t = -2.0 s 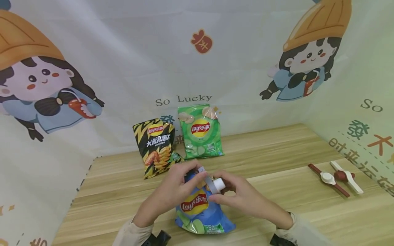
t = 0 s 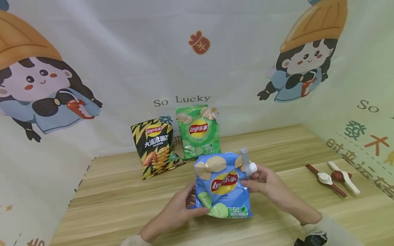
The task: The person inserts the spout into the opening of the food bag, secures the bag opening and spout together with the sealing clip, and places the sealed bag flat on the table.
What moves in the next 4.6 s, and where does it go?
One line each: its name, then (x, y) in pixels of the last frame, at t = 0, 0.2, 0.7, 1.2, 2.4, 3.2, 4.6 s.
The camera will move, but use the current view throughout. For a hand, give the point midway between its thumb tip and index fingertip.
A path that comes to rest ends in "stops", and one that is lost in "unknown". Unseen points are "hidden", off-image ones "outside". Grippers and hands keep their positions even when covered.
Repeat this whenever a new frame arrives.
blue Lay's chip bag with grey spout clip: (223, 186) (233, 183) (248, 171) (255, 158) (267, 177) (251, 187) (251, 187)
left hand: (202, 189) (207, 189) (217, 177) (224, 167) (230, 180) (189, 162) (183, 149)
right hand: (234, 172) (238, 169) (247, 157) (252, 147) (262, 158) (222, 157) (211, 142)

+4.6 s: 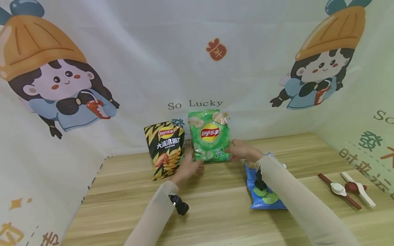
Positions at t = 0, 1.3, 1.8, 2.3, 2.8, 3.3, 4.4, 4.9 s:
green Lay's chip bag: (210, 136) (207, 140) (207, 154) (212, 177) (214, 195) (213, 195) (213, 194) (213, 189)
left hand: (193, 151) (192, 157) (190, 173) (192, 193) (194, 210) (194, 210) (192, 204) (209, 211)
right hand: (221, 146) (223, 146) (226, 161) (228, 181) (229, 195) (234, 182) (310, 166) (320, 174)

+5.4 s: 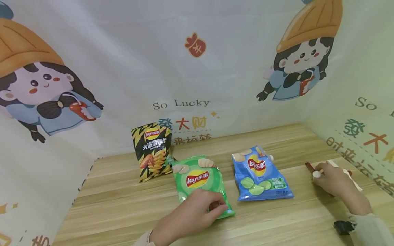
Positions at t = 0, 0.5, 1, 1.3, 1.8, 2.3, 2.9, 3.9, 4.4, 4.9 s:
dark red sealing clip: (314, 172) (310, 172) (299, 175) (287, 181) (254, 195) (215, 199) (197, 195) (206, 191) (208, 193) (215, 203)
white plastic spout: (317, 174) (316, 173) (306, 174) (296, 178) (264, 188) (226, 191) (209, 186) (210, 181) (210, 185) (205, 189)
left hand: (220, 203) (232, 200) (247, 189) (247, 182) (233, 190) (204, 197) (189, 194) (189, 188) stops
right hand: (301, 171) (300, 168) (290, 169) (276, 174) (248, 185) (216, 191) (203, 187) (207, 178) (206, 184) (208, 179)

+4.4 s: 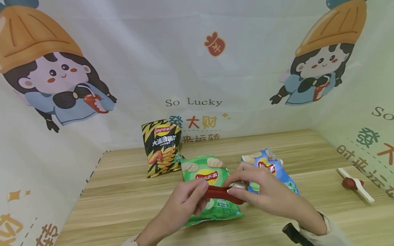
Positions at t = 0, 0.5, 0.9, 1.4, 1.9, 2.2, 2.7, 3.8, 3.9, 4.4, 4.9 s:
dark red sealing clip: (227, 194) (233, 204) (229, 227) (231, 232) (228, 235) stops
white plastic spout: (237, 187) (230, 190) (232, 181) (234, 178) (235, 174) (235, 170) (234, 163) (228, 156) (229, 155) (232, 153) (236, 147)
left hand: (203, 187) (201, 185) (204, 203) (204, 228) (207, 219) (202, 197) (197, 174) (197, 156) (197, 156) (195, 153) (199, 148)
right hand: (221, 184) (223, 180) (226, 172) (227, 170) (227, 166) (228, 163) (228, 158) (222, 151) (222, 151) (226, 149) (230, 142)

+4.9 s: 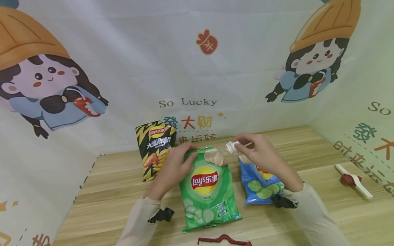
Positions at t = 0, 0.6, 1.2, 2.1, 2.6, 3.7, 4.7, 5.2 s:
green Lay's chip bag: (207, 187) (204, 189) (199, 189) (200, 201) (199, 205) (199, 196) (194, 196) (195, 196)
white plastic spout: (233, 147) (229, 153) (230, 166) (217, 171) (217, 174) (216, 169) (210, 167) (211, 166)
left hand: (194, 150) (194, 155) (190, 156) (210, 175) (209, 179) (209, 172) (202, 170) (202, 170)
right hand: (226, 143) (223, 147) (222, 158) (211, 167) (211, 171) (210, 164) (219, 206) outside

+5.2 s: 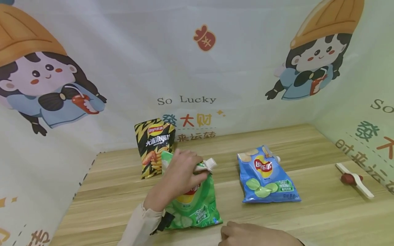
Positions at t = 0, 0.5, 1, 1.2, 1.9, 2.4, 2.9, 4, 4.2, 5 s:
green Lay's chip bag: (192, 194) (191, 193) (188, 193) (190, 193) (194, 197) (199, 200) (202, 201) (203, 203) (203, 205) (205, 207)
dark red sealing clip: hidden hidden (230, 221) (232, 201) (236, 169) (226, 172) (221, 171) (220, 172) (218, 171) (220, 174)
white plastic spout: (209, 165) (208, 165) (207, 164) (207, 164) (211, 169) (220, 169) (222, 173) (223, 174) (225, 174) (229, 178)
left hand: (200, 168) (199, 168) (198, 168) (198, 168) (203, 171) (210, 174) (213, 176) stops
right hand: outside outside (230, 219) (231, 200) (231, 170) (224, 177) (217, 182) (215, 172) (213, 176) (217, 172)

